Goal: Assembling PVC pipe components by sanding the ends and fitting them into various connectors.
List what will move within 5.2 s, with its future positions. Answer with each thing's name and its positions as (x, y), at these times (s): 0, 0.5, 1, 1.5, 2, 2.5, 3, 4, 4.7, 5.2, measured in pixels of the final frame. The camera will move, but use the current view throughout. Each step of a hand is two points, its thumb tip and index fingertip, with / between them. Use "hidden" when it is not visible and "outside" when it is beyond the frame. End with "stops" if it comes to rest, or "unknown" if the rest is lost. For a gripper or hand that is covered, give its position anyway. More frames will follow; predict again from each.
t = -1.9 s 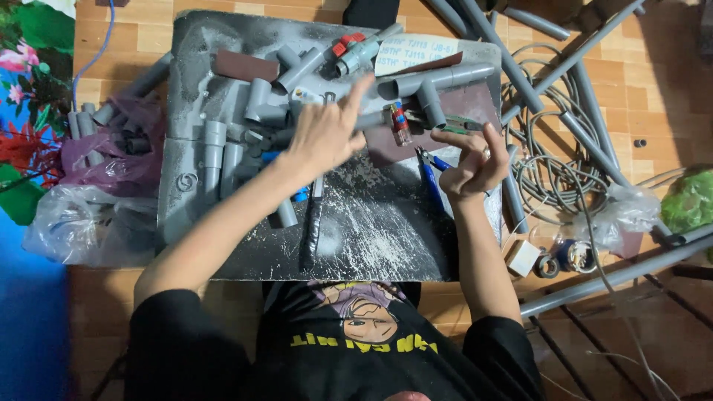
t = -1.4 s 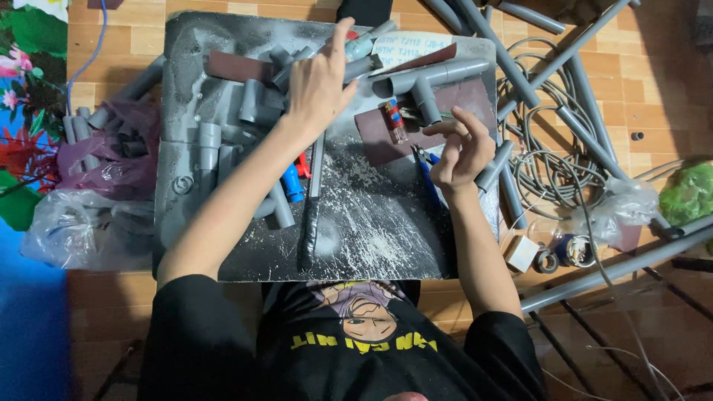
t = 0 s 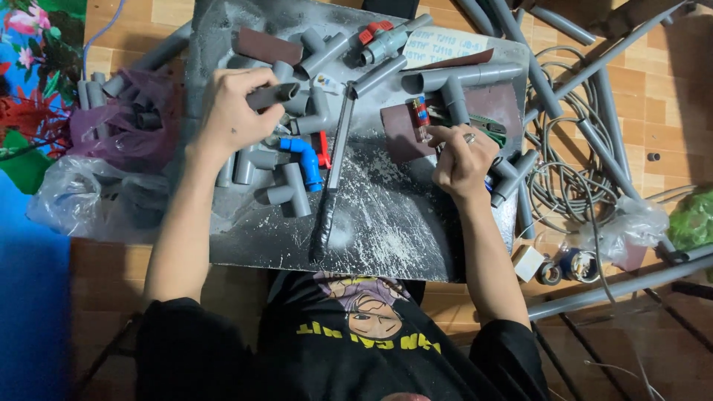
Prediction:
short gray PVC pipe with darkened end: (272, 96) (240, 84) (222, 50) (246, 46) (225, 56) (335, 145) (358, 123) (374, 122) (372, 121) (378, 138)
curled brown sandpaper piece: (269, 47) (269, 47) (269, 47) (280, 58) (270, 55) (379, 140) (447, 110) (452, 98) (442, 124) (414, 140)
left hand: (268, 88)/(265, 79) (248, 89)/(245, 82) (240, 76)/(226, 77) (253, 76)/(256, 43) (240, 75)/(234, 50) (361, 139)/(334, 139) (376, 126)/(359, 115) (377, 130)/(368, 116) (379, 122)/(374, 115) (386, 141)/(379, 133)
right hand: (439, 144)/(423, 131) (447, 141)/(433, 136) (430, 138)/(423, 141) (413, 148)/(412, 139) (416, 151)/(413, 142) (387, 166)/(391, 131) (438, 129)/(451, 120) (446, 115)/(449, 113) (438, 123)/(441, 110) (421, 134)/(415, 110)

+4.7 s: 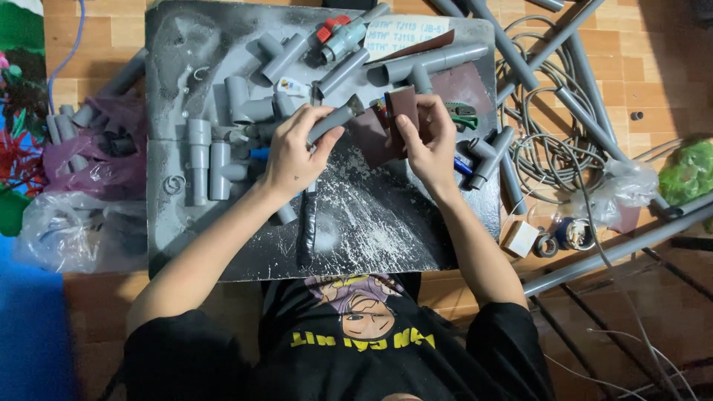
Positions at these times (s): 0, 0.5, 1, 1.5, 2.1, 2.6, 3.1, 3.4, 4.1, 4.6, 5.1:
short gray PVC pipe with darkened end: (333, 120) (342, 137) (344, 145) (342, 146) (341, 143) (342, 137) stops
curled brown sandpaper piece: (403, 115) (376, 135) (377, 146) (375, 146) (378, 144) (404, 139) (373, 154) (376, 144) (394, 135) (376, 144) (374, 146)
left hand: (340, 120)/(334, 114) (350, 139)/(343, 131) (352, 149)/(343, 141) (351, 150)/(339, 142) (348, 146)/(341, 138) (347, 141)/(340, 130) stops
right hand: (400, 114)/(401, 101) (384, 127)/(373, 104) (380, 140)/(365, 123) (381, 141)/(362, 125) (387, 134)/(369, 117) (419, 126)/(409, 101) (374, 145)/(364, 116) (381, 139)/(372, 109) (385, 142)/(382, 110) (377, 142)/(372, 109) (375, 144)/(371, 112)

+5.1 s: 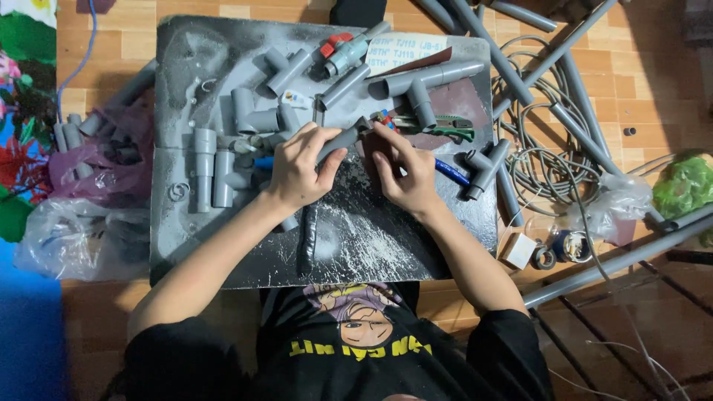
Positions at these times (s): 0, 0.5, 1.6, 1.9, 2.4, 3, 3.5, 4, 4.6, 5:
curled brown sandpaper piece: (375, 153) (375, 153) (380, 147) (376, 148) (377, 144) (376, 144) (377, 143) (384, 136) (391, 137) (400, 134)
left hand: (346, 146)/(341, 136) (347, 146)/(343, 136) (345, 146)/(341, 136) (344, 144)/(341, 136) (344, 143)/(342, 135) (344, 141)/(343, 133) (345, 139)/(344, 132) (345, 139)/(342, 131) (343, 136)/(336, 122) (343, 135)/(339, 129)
right hand: (377, 151)/(373, 119) (377, 151)/(370, 122) (383, 143)/(380, 112) (378, 147)/(375, 115) (381, 141)/(377, 110) (377, 142)/(378, 108) (379, 141)/(378, 109) (384, 138)/(387, 106) (390, 139)/(394, 105) (400, 139)/(409, 102)

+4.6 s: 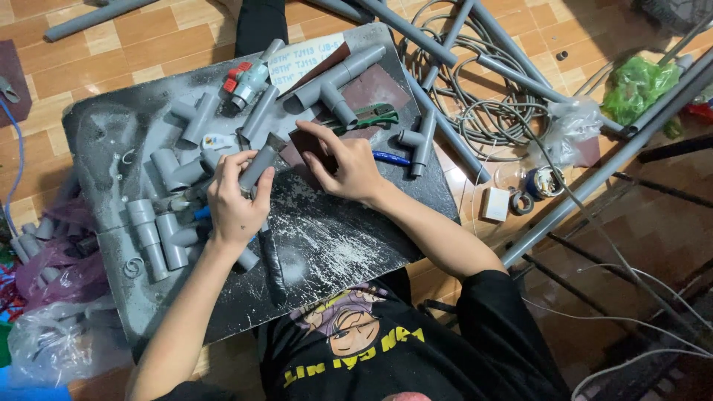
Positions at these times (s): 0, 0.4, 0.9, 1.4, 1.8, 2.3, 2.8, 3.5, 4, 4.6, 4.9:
short gray PVC pipe with darkened end: (262, 162) (255, 163) (259, 166) (261, 167) (255, 174) (258, 173) (256, 170) (262, 171) (259, 170) stops
curled brown sandpaper piece: (309, 150) (313, 146) (298, 168) (295, 164) (288, 178) (293, 167) (300, 172) (298, 170) (305, 151) (299, 171) (303, 165)
left hand: (266, 164)/(255, 153) (261, 164)/(259, 158) (265, 169)/(262, 162) (268, 170)/(264, 162) (264, 171)/(262, 165) (265, 171)/(262, 170) (260, 168)/(263, 166) (264, 173)/(262, 169) (263, 173)/(258, 166) stops
right hand: (310, 152)/(298, 121) (318, 150)/(306, 115) (304, 164)/(281, 150) (302, 161)/(279, 142) (296, 176)/(271, 163) (300, 164)/(274, 154) (305, 173)/(289, 154) (302, 171)/(281, 152) (309, 156)/(293, 130) (302, 176)/(282, 161) (303, 168)/(285, 153)

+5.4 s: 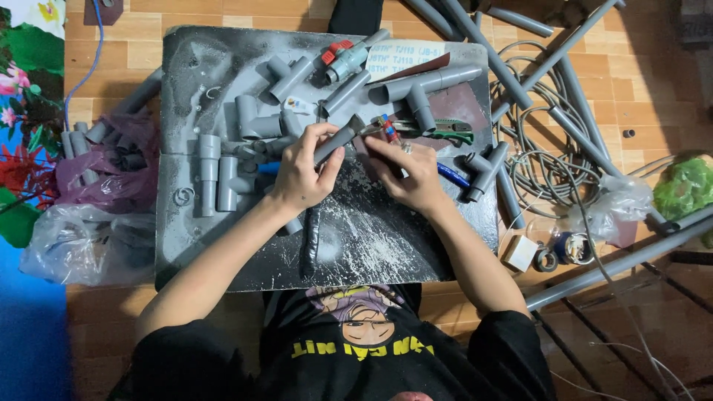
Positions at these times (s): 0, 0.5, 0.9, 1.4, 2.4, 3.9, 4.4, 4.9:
curled brown sandpaper piece: (375, 157) (403, 136) (408, 129) (403, 132) (379, 134) (420, 128) (409, 127) (385, 134)
right hand: (375, 155)/(365, 138) (397, 139)/(393, 112) (404, 132)/(406, 105) (396, 137)/(395, 109) (388, 145)/(385, 124) (401, 153)/(425, 110) (399, 153)/(411, 117) (382, 145)/(383, 120)

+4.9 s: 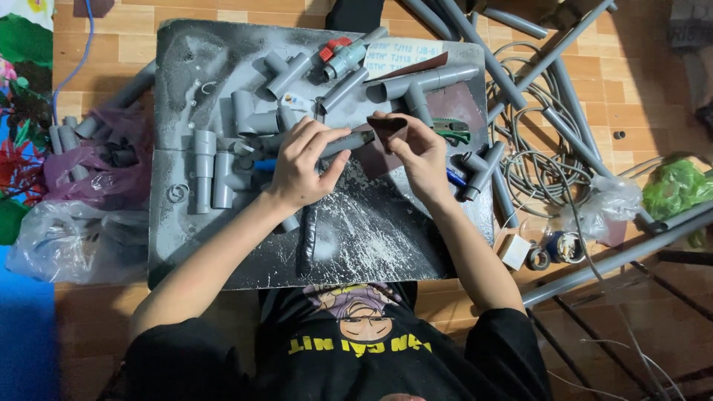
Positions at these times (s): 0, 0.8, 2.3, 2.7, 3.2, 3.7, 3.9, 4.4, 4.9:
short gray PVC pipe with darkened end: (346, 143) (352, 153) (351, 151) (352, 156) (354, 152) (352, 153) (352, 152) (353, 148) (357, 156)
curled brown sandpaper piece: (389, 130) (387, 148) (388, 144) (391, 152) (385, 148) (382, 152) (382, 146) (379, 140) (389, 150)
left hand: (349, 146)/(350, 131) (356, 157)/(352, 147) (357, 155)/(348, 145) (360, 158)/(353, 149) (360, 155)/(357, 143) (358, 156)/(358, 143) (356, 152)/(352, 141) (352, 149)/(352, 139) (359, 155)/(357, 147)
right hand: (385, 141)/(387, 116) (370, 163)/(377, 138) (372, 160)/(377, 134) (374, 162)/(380, 143) (370, 160)/(376, 134) (368, 164)/(374, 145) (367, 161)/(375, 136) (363, 162)/(374, 123) (377, 165)/(382, 141)

